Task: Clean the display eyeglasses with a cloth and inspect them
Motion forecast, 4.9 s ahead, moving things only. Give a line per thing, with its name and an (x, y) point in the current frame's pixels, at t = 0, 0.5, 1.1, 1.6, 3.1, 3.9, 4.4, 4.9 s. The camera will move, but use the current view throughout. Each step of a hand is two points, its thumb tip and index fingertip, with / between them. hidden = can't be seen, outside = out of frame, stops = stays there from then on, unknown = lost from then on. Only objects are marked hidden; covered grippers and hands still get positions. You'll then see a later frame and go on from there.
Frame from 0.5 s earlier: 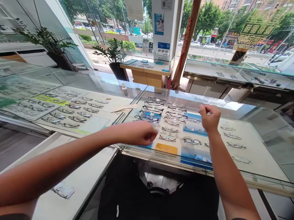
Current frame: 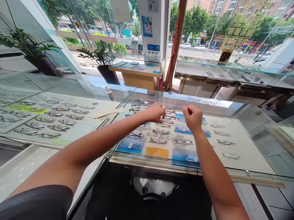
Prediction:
dark thin-framed eyeglasses: (168, 116) (168, 118) (119, 156) (47, 189) (103, 131) hidden hidden hidden
left hand: (162, 122)/(161, 120) (163, 120)/(163, 121) (120, 158)/(115, 161) (45, 187)/(46, 192) (115, 121)/(118, 117) unknown
right hand: (184, 107)/(187, 116) (184, 107)/(187, 116) (188, 107)/(188, 115) (188, 111)/(188, 115) (185, 114)/(187, 116) stops

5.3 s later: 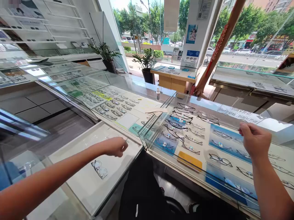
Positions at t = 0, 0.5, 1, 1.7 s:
left hand: (118, 153)/(121, 153) (173, 138)/(174, 142) (205, 116)/(204, 115) (206, 117)/(205, 116)
right hand: (240, 125)/(238, 130) (248, 123)/(244, 130) (243, 121)/(242, 131) (242, 121)/(243, 131)

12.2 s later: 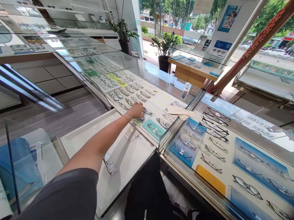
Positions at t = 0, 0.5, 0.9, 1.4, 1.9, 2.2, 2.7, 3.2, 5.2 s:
bunch of black-framed eyeglasses: (214, 130) (214, 130) (214, 130) (214, 130) (219, 127) (216, 126) (211, 134) (199, 146) (150, 109)
left hand: (144, 114)/(146, 113) (140, 116)/(140, 117) (119, 155)/(123, 153) (199, 142)/(200, 146) (210, 129)/(210, 126) (206, 126)/(207, 126) (201, 129)/(202, 129) (186, 142)/(188, 141) (147, 110)/(148, 111)

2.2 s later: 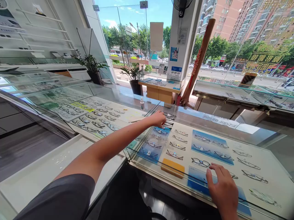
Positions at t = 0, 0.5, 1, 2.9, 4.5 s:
bunch of black-framed eyeglasses: (166, 123) (162, 130) (151, 140) (117, 126) (126, 121)
left hand: (161, 126)/(161, 126) (156, 129)/(157, 129) (144, 141)/(144, 140) (115, 128)/(117, 129) (126, 124)/(126, 125)

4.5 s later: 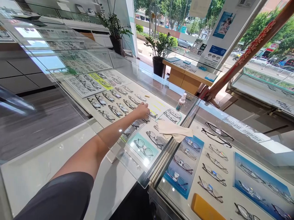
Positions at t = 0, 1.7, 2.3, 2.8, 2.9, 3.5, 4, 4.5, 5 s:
bunch of black-framed eyeglasses: (218, 134) (218, 134) (218, 134) (218, 134) (218, 134) (218, 134) (218, 134) (205, 177) (90, 208)
left hand: (147, 116)/(147, 117) (146, 113)/(147, 112) (106, 164)/(105, 167) outside (204, 212)/outside (212, 132)/(215, 131) (211, 132)/(209, 130) (193, 171)/(192, 171) (88, 206)/(92, 202)

